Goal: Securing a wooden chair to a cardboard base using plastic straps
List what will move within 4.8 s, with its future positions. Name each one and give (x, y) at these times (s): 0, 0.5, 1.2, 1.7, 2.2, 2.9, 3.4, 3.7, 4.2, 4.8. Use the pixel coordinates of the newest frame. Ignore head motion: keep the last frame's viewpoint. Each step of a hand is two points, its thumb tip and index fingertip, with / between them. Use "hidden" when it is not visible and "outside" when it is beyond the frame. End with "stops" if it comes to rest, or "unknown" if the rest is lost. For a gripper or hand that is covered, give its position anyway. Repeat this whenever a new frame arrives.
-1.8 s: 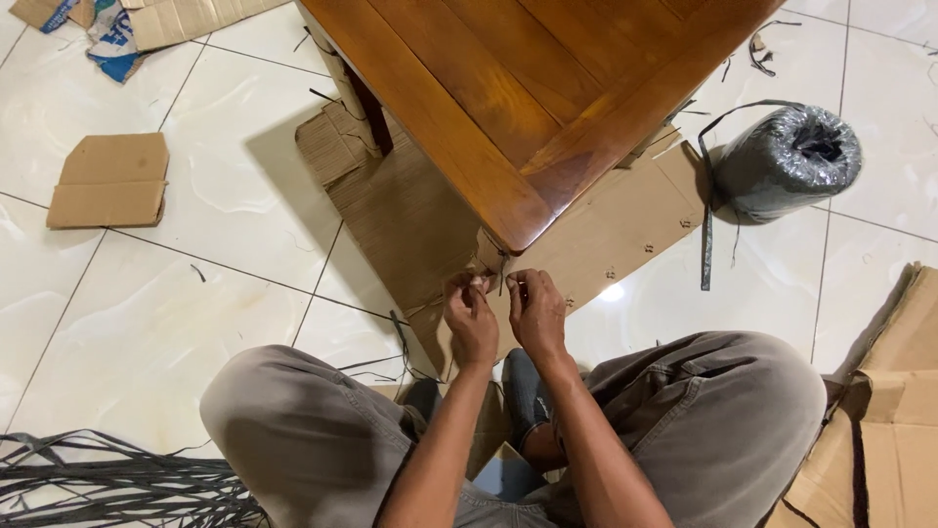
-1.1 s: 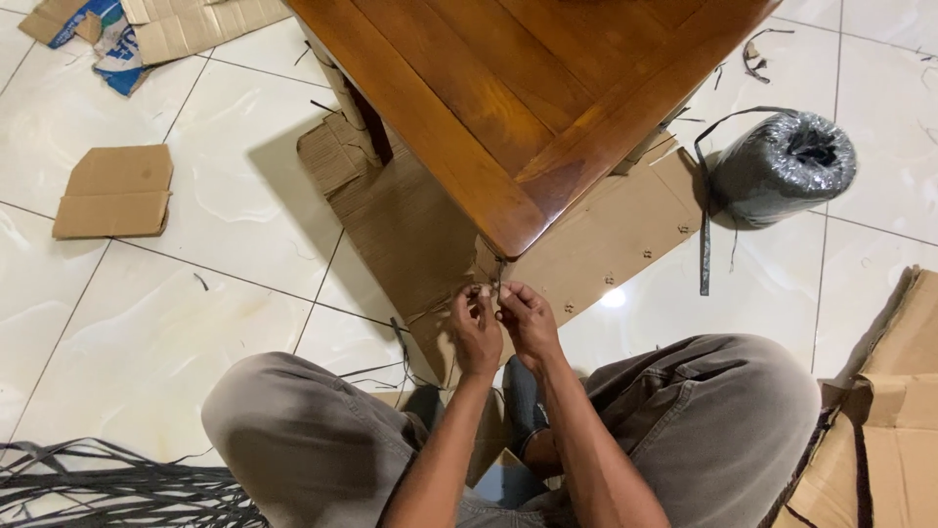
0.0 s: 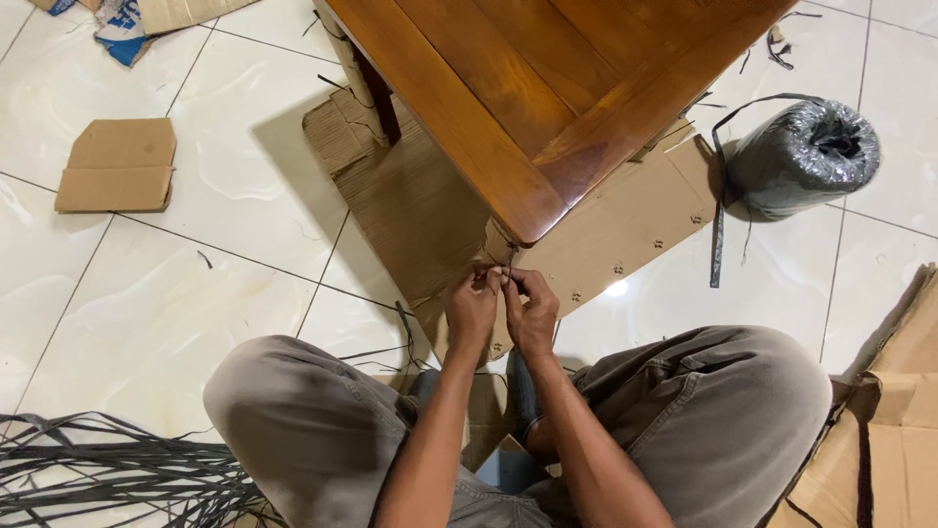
left hand: (500, 271)/(491, 268) (499, 277)/(494, 282) (496, 275)/(498, 280) (496, 275)/(498, 282) (494, 271)/(502, 279) (504, 271)/(485, 275) (496, 273)/(489, 274) (484, 270)/(485, 264) (487, 267)/(478, 255) (497, 275)/(500, 276)
right hand: (506, 277)/(502, 273) (508, 279)/(503, 273) (515, 279)/(516, 274) (513, 280)/(506, 274) (505, 280)/(503, 276) (504, 281)/(499, 278) (507, 281)/(504, 278) (515, 276)/(518, 273) (512, 292)/(508, 296) (507, 295)/(504, 301)

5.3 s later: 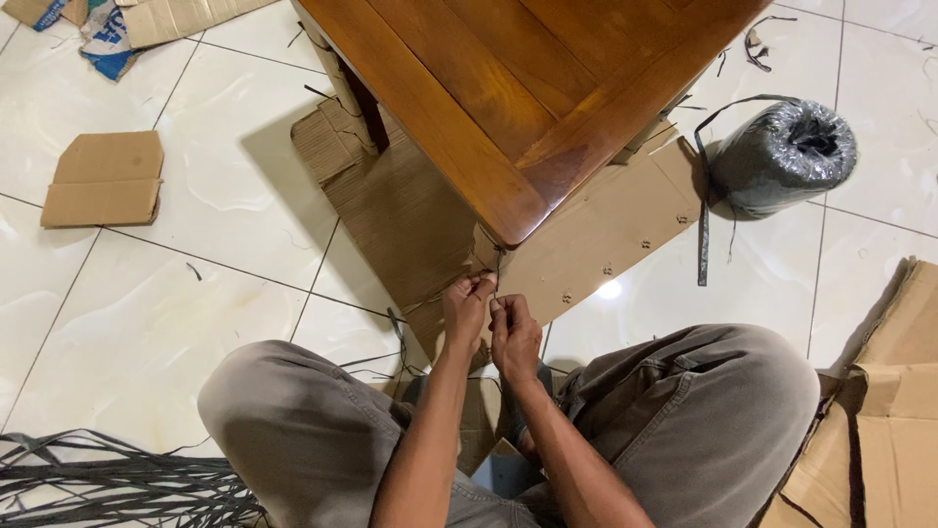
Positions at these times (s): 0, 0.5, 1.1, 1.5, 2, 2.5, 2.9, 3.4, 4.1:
short black plastic strap: (498, 271) (498, 273) (491, 274) (556, 277) stops
left hand: (492, 278)/(493, 280) (494, 281)/(494, 281) (482, 284)/(482, 294) (475, 310)/(471, 304) (428, 351)/(402, 345) (419, 352)/(413, 346) (425, 368)/(421, 364) (393, 403)/(378, 399) (398, 398)/(389, 389)
right hand: (496, 303)/(494, 312) (496, 304)/(494, 310) (495, 323)/(494, 329) (480, 336)/(481, 341) (458, 357)/(463, 358) (456, 362)/(462, 363) (456, 368)/(459, 365) stops

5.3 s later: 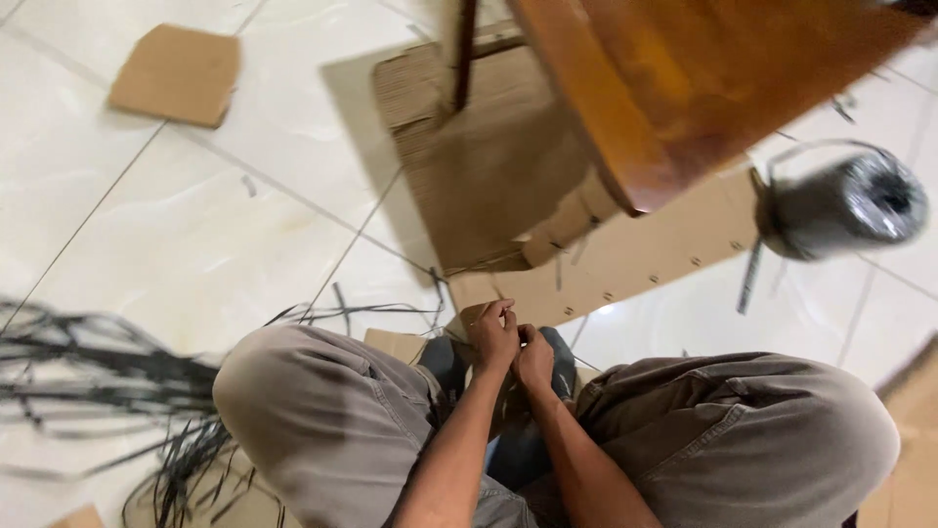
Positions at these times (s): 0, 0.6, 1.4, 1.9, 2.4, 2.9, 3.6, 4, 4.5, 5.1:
small bundle of short black straps: (188, 462) (188, 462) (188, 462) (188, 462) (188, 462) (61, 512) (54, 486) (238, 332) (306, 309) (301, 289)
left hand: (509, 313)/(514, 304) (580, 341)/(583, 344) (472, 293)/(477, 291) (392, 322)/(397, 322) (292, 396)/(282, 394) (202, 415)/(244, 427) (163, 429)/(164, 431) (300, 329)/(294, 329) (328, 315)/(326, 314) (294, 313)/(292, 313)
right hand: (514, 337)/(516, 334) (570, 367)/(569, 360) (486, 312)/(477, 308) (413, 341)/(412, 336) (366, 384)/(371, 381) (375, 374)/(379, 372) (370, 372)/(375, 369) (387, 361)/(393, 362) (414, 348)/(419, 345) (408, 348)/(415, 346)

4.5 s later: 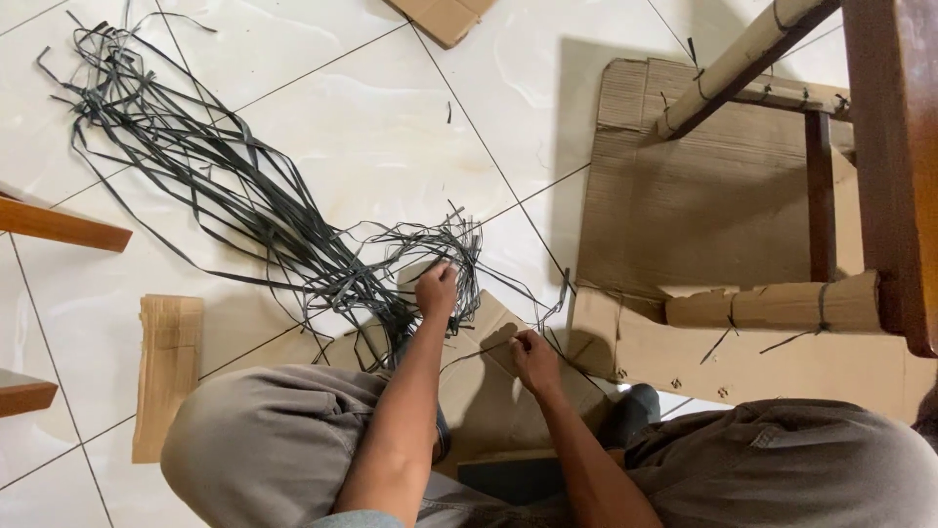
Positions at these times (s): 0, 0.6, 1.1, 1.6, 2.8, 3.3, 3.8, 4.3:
small bundle of short black straps: (443, 254) (455, 231) stops
short black plastic strap: hidden hidden (523, 253) (602, 294) (636, 295) (641, 317) stops
left hand: (451, 268)/(448, 265) (438, 253)/(434, 252) (529, 268)/(524, 263) (596, 270)/(595, 275) (646, 266)/(651, 275) (663, 277)/(658, 292) (629, 281)/(633, 275) (608, 290)/(604, 283)
right hand: (511, 341)/(513, 341) (506, 339)/(511, 340) (528, 281)/(528, 275) (609, 312)/(604, 317) (712, 393)/(708, 390) (679, 334)/(674, 329) (680, 336)/(673, 335) (680, 342)/(669, 340)

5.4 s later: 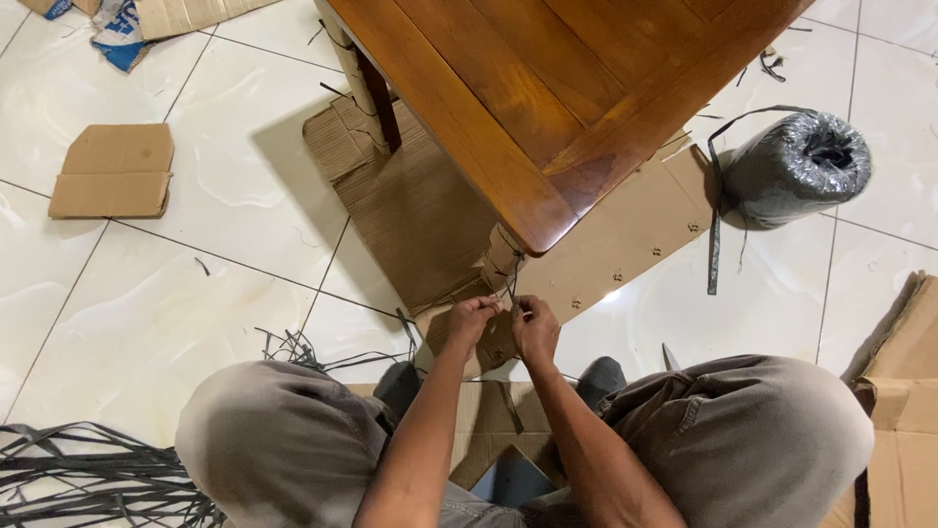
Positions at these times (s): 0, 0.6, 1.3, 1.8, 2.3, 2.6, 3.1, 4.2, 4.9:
left hand: (501, 308)/(498, 306) (495, 313)/(498, 302) (492, 299)/(490, 302) (486, 296)/(481, 299) (495, 294)/(493, 294) (494, 301)/(493, 302) (496, 306)/(494, 301) (473, 295)/(474, 303) (480, 320)/(494, 314)

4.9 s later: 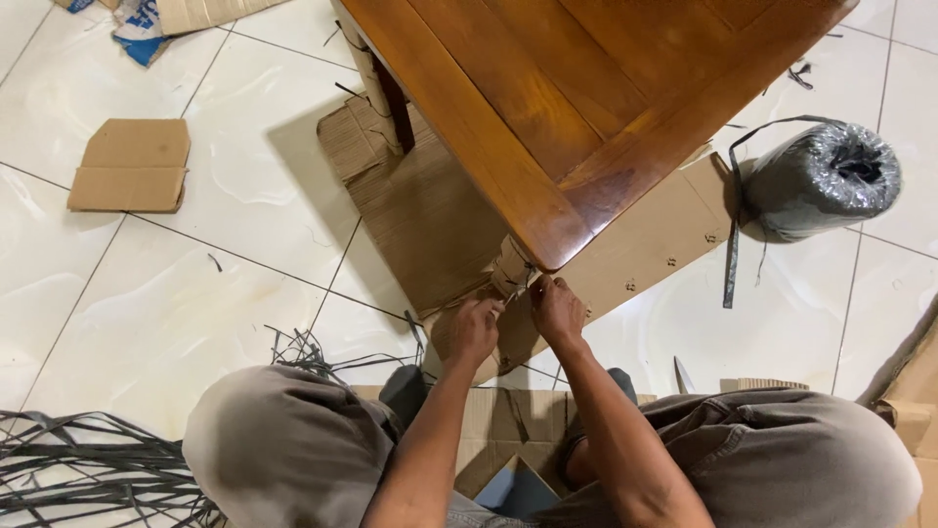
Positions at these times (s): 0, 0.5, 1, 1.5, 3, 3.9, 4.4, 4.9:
left hand: (487, 316)/(501, 310) (478, 303)/(483, 293) (481, 295)/(471, 277) (490, 309)/(500, 300) (490, 292)/(494, 295) (490, 293)/(489, 307) stops
right hand: (539, 300)/(539, 292) (528, 297)/(522, 291) (521, 311)/(511, 302) (509, 302)/(503, 290) (503, 295)/(509, 301) (504, 293)/(506, 295) stops

